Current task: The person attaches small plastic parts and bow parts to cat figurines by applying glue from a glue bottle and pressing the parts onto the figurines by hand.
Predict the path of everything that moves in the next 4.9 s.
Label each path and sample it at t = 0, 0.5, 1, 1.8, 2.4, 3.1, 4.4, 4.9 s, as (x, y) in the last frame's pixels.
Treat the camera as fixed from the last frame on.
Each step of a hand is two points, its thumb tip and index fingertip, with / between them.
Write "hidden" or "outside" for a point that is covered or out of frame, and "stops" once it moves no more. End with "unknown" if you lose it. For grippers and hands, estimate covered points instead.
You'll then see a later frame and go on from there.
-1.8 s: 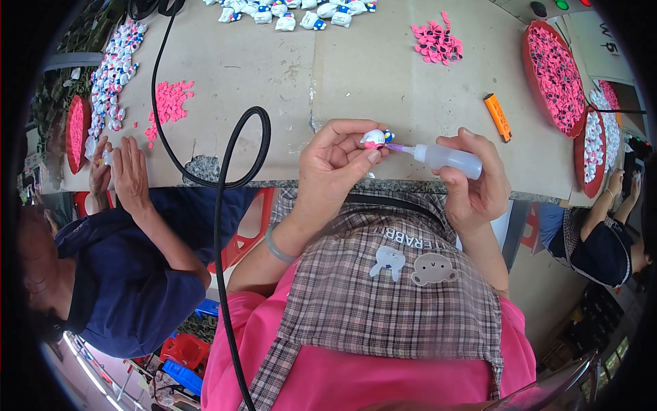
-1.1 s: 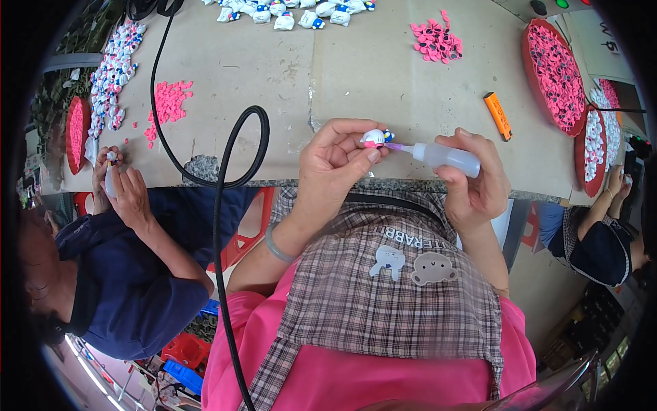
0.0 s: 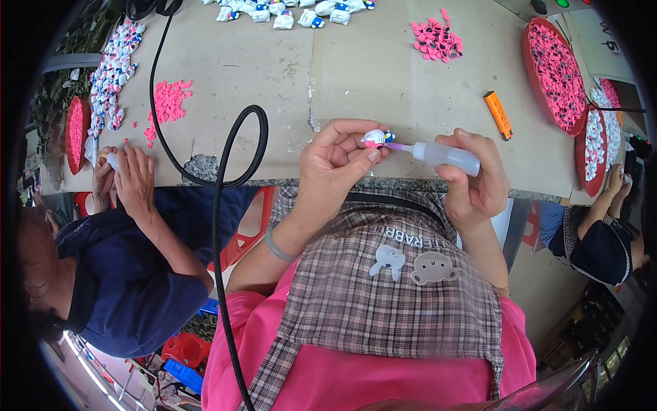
white cat figurine with pink bow: (377, 139) (376, 139) (375, 139) (376, 140) (373, 141) (372, 141) (369, 152) (370, 152)
glue bottle with purple nozzle: (445, 157) (443, 159) (450, 160) (442, 159) (443, 127) (437, 136) (407, 156) (407, 156)
right hand: (438, 168)/(459, 126) (434, 171)/(458, 132) (440, 174)/(465, 138) (437, 169)/(459, 133) (428, 135)/(435, 113) (416, 139)/(424, 118) (385, 155)/(387, 142) (385, 156)/(387, 143)

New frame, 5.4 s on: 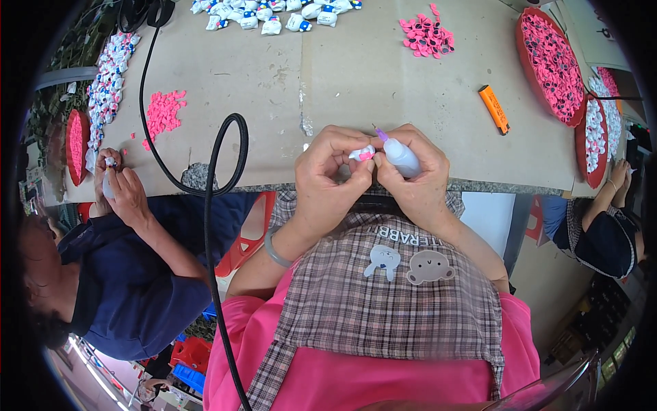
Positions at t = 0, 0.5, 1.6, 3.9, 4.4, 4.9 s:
glue bottle with purple nozzle: (400, 156) (404, 154) (412, 148) (408, 147) (407, 147) (409, 156)
left hand: (369, 162)/(366, 144) (364, 157)/(361, 136) (350, 147)/(368, 135) (355, 152)/(369, 147) (358, 160)/(371, 142) (364, 164)/(364, 138)
right hand: (378, 156)/(380, 144) (379, 156)/(379, 140) (386, 153)/(386, 134) (383, 152)/(385, 132) (383, 151)/(384, 132) (378, 165)/(382, 136)

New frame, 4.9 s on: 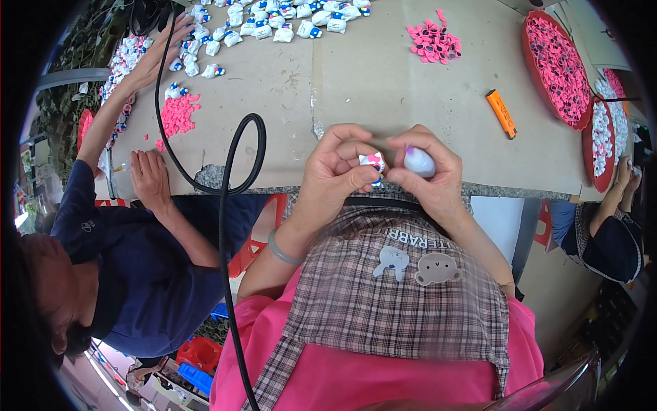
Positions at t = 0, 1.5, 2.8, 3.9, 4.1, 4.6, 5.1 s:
white cat figurine with pink bow: (373, 165) (370, 156) (389, 160) (374, 139) (363, 146) (344, 138) (350, 152)
glue bottle with purple nozzle: (418, 160) (414, 162) (442, 157) (452, 140) stops
left hand: (374, 168)/(374, 143) (358, 158)/(371, 134) (385, 163)/(388, 144) (368, 145)/(372, 118) (363, 146)/(368, 128) (339, 136)/(347, 124) (326, 140)/(359, 128)
right hand: (387, 170)/(392, 141) (387, 170)/(387, 146) (408, 160)/(414, 150) (422, 139)/(429, 129) (420, 141)/(426, 133) (424, 142)/(429, 127) (428, 142)/(428, 127)

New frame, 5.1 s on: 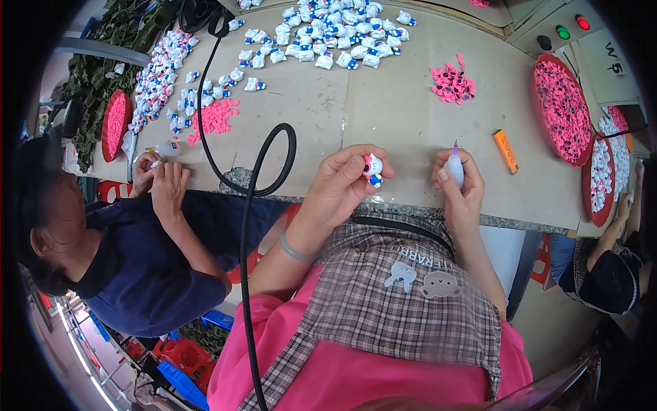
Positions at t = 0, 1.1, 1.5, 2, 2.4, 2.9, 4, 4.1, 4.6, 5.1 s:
white cat figurine with pink bow: (373, 170) (390, 174) (397, 189) (397, 200) (394, 202) (389, 203) (383, 196) stops
glue bottle with purple nozzle: (455, 170) (462, 149) stops
left hand: (354, 156)/(381, 151) (393, 186)/(395, 153) (401, 204)/(402, 174) (393, 208)/(404, 188) (392, 209)/(398, 191) (391, 215)/(392, 190) (386, 203)/(387, 186) stops
right hand: (438, 171)/(440, 157) (453, 164)/(461, 137) (412, 198)/(414, 175) (404, 206)/(407, 190) (396, 208)/(400, 194) (396, 210)/(399, 198) (391, 199)/(393, 193) stops

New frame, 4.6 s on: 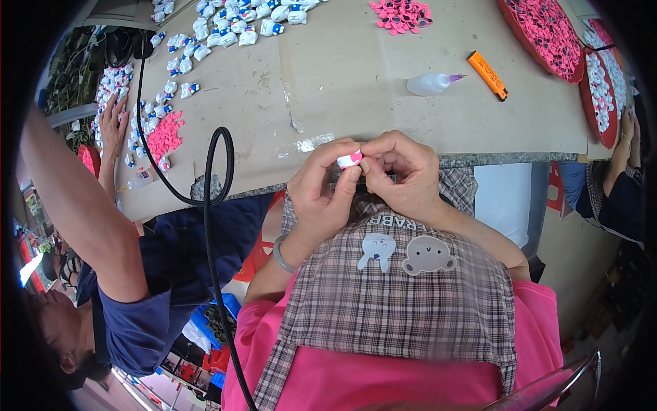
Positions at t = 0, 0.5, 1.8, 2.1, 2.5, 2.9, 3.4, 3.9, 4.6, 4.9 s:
white cat figurine with pink bow: (350, 159) (350, 158) (338, 153) (336, 151) (333, 164) (306, 190) (341, 201) (333, 196) hidden hidden
left hand: (355, 166)/(351, 147) (355, 165)/(351, 145) (320, 150)/(344, 129) (320, 148)/(341, 126) (318, 163)/(336, 142) (299, 192)/(310, 164) (332, 196)/(345, 188) (334, 193)/(342, 180) (373, 174)/(367, 174) (384, 174)/(376, 172)
right hand: (363, 161)/(363, 153) (362, 159)/(363, 152) (366, 165)/(349, 142) (384, 155)/(370, 133) (405, 207)/(395, 202) (350, 209)/(351, 199) (358, 197)/(365, 190) (464, 194)/(469, 194) (408, 226)/(405, 218) (410, 197)/(409, 191)

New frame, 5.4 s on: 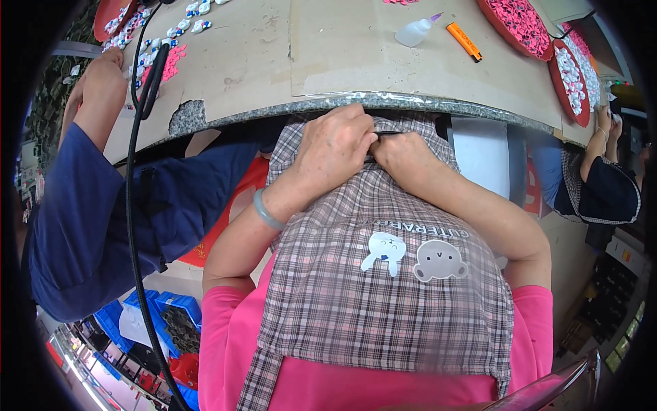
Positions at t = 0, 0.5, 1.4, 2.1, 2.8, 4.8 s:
white cat figurine with pink bow: hidden hidden (286, 148) (383, 121) (374, 112) (375, 123)
crumpled white tissue: hidden (492, 163) (439, 178) (421, 122) (392, 151) (411, 141)
left hand: (371, 135)/(364, 133) (425, 152)/(437, 147) (302, 161)/(306, 139) (388, 137)/(390, 100) (383, 132)/(383, 96) (381, 132)/(383, 112)
right hand: (389, 158)/(389, 157) (493, 153)/(487, 150) (436, 181)/(425, 167) (435, 116)/(434, 94) (408, 148)/(403, 138) (389, 127)/(390, 117)

